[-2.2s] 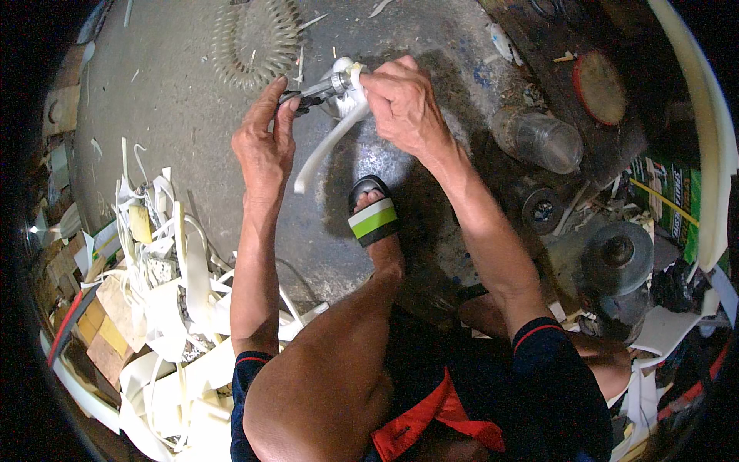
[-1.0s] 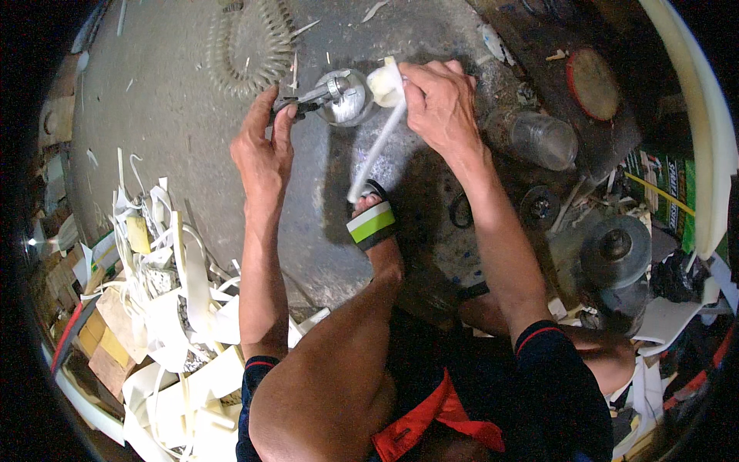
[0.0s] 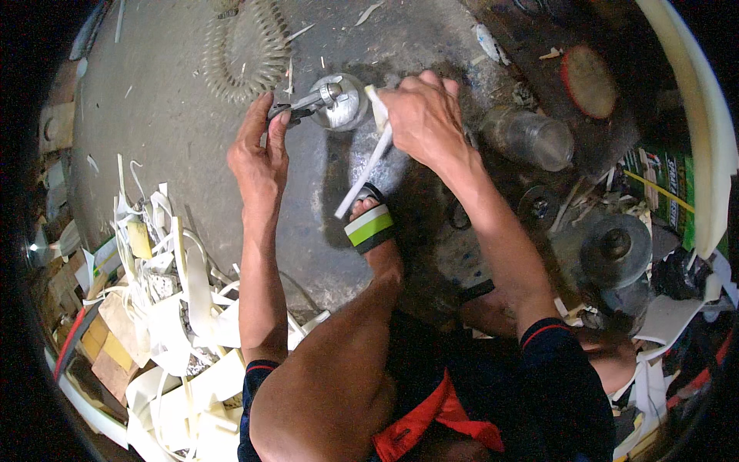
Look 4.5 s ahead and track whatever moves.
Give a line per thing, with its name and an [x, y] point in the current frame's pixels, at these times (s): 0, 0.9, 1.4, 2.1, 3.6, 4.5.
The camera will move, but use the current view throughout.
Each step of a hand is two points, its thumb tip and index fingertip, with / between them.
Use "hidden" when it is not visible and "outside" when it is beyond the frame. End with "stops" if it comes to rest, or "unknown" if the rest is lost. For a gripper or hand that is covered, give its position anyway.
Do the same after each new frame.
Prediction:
white foam scrap with long tail: [379, 113] [343, 125] [405, 143] [398, 74] [362, 130] [388, 89]
left hand: [283, 113]/[269, 97] [283, 115]/[268, 99] [285, 115]/[261, 94] [269, 123]/[254, 99] [263, 119]/[258, 112] [265, 119]/[259, 110]
right hand: [394, 107]/[384, 99] [356, 109]/[346, 98] [424, 139]/[420, 122] [416, 81]/[421, 64] [383, 141]/[378, 138] [410, 95]/[400, 84]

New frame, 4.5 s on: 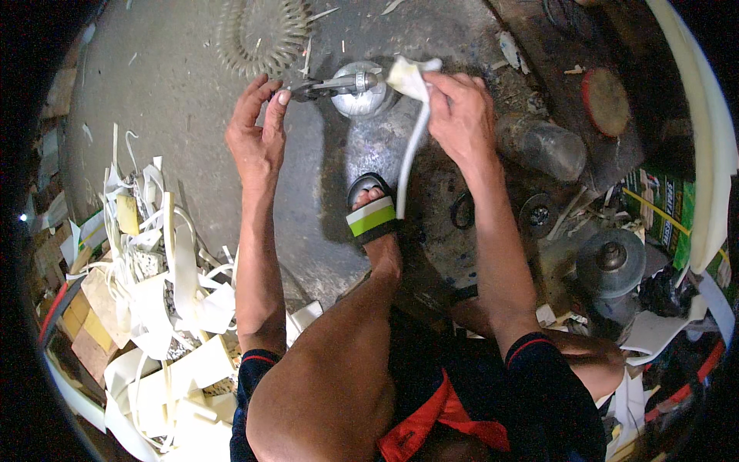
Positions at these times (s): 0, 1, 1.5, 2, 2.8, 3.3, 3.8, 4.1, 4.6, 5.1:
white foam scrap with long tail: [412, 81] [477, 115] [664, 233] [720, 325] hidden hidden hidden hidden hidden hidden
left hand: [282, 94]/[276, 85] [276, 117]/[259, 103] [317, 194]/[313, 183] [290, 206]/[285, 199] [273, 275]/[269, 269] [283, 278]/[280, 271] [321, 292]/[319, 284] [315, 291]/[312, 282] [325, 296]/[321, 289] [318, 315]/[318, 314]
right hand: [434, 89]/[425, 77] [490, 144]/[497, 129] [646, 264]/[653, 252] [713, 343]/[714, 341] unknown

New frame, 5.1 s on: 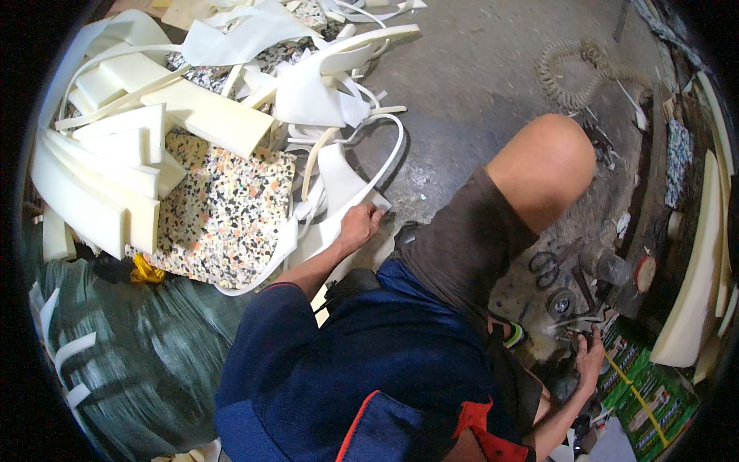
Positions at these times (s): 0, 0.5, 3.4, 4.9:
white foam offcut with thin loop: [343, 191] [334, 168] [352, 188] [325, 180]
left hand: [382, 214]/[374, 214] [367, 184]/[362, 180] [390, 221]/[393, 210] [319, 161]/[313, 166]
right hand: [584, 338]/[596, 326] [581, 340]/[592, 328] [563, 337]/[578, 324] [546, 302]/[554, 294]

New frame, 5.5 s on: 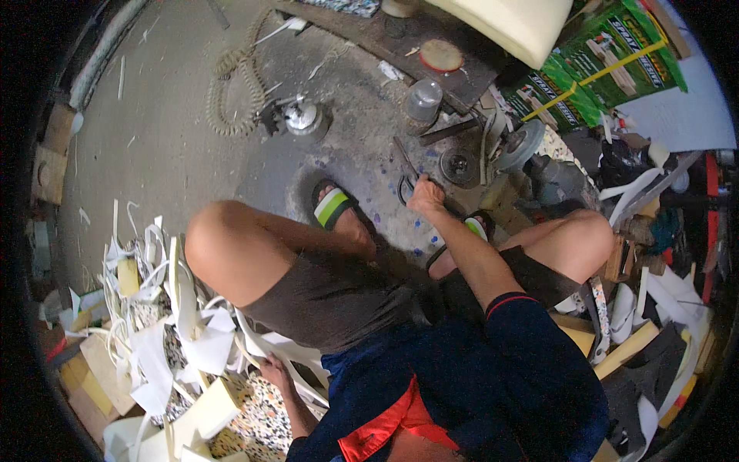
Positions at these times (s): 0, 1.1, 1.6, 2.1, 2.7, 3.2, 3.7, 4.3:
white foam offcut with thin loop: [263, 350] [265, 353] [284, 409] [296, 391] [321, 370] stops
tapered white foam sheet: [208, 348] [208, 348] [208, 348] [208, 348] [208, 348] [186, 316] [165, 416] [201, 304]
left hand: [268, 353]/[272, 361] [265, 361]/[268, 366] [241, 400]/[247, 397] [272, 387]/[273, 387] [238, 351]/[238, 355] [194, 334]/[192, 346] [172, 446]/[182, 434] [211, 359]/[207, 354]
right hand: [415, 198]/[423, 186] [471, 60]/[476, 47] [376, 54]/[369, 42] [302, 104]/[288, 91] [335, 118]/[326, 103] [334, 132]/[327, 117] [320, 138]/[313, 124] [292, 168]/[274, 155]

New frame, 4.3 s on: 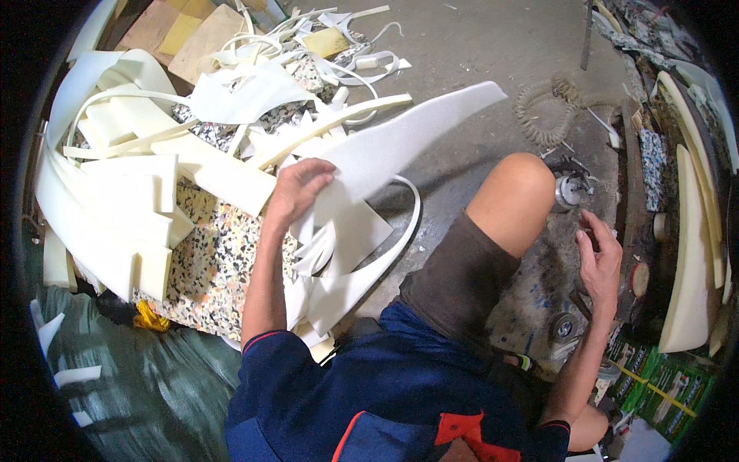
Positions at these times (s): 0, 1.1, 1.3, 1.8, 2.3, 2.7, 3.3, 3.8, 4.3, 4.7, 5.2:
tapered white foam sheet: [381, 150] [361, 229] stops
small white foam pad: hidden hidden hidden hidden outside outside [470, 453] outside outside [531, 431] [563, 333]
left hand: [328, 180]/[330, 171] [297, 191]/[293, 182] [326, 164]/[326, 156] [647, 170]/[631, 165] [677, 341]/[668, 343] [658, 382]/[649, 370] [653, 340]/[663, 333] [632, 364]/[640, 361] outside [549, 406]/[555, 392] [572, 324]/[556, 319]
right hand: [583, 235]/[586, 215] [602, 275]/[608, 257] [633, 321]/[642, 308] [620, 390]/[626, 384] [589, 422]/[587, 425] [609, 443]/[610, 446] [483, 434]/[486, 443] outside outside [550, 433]/[558, 430] [601, 326]/[596, 333]

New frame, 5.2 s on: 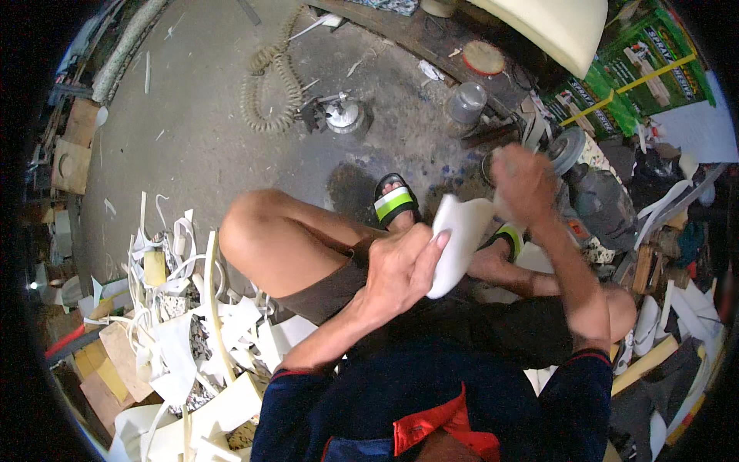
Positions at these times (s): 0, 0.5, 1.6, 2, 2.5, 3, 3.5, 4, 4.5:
small white foam pad: [457, 240] [472, 177] [370, 85] [343, 91] [347, 101] [357, 109] [356, 116] [357, 120] [373, 108]
left hand: [443, 238]/[424, 255] [463, 229]/[442, 193] [323, 97]/[314, 88] [329, 100]/[320, 91] stops
right hand: [496, 159]/[504, 165] [481, 148]/[478, 126] [377, 95]/[378, 81] [361, 105]/[350, 93] [367, 120]/[352, 108] [368, 127]/[357, 115] [372, 134]/[359, 121] [372, 136]/[360, 124] [385, 116]/[376, 105]

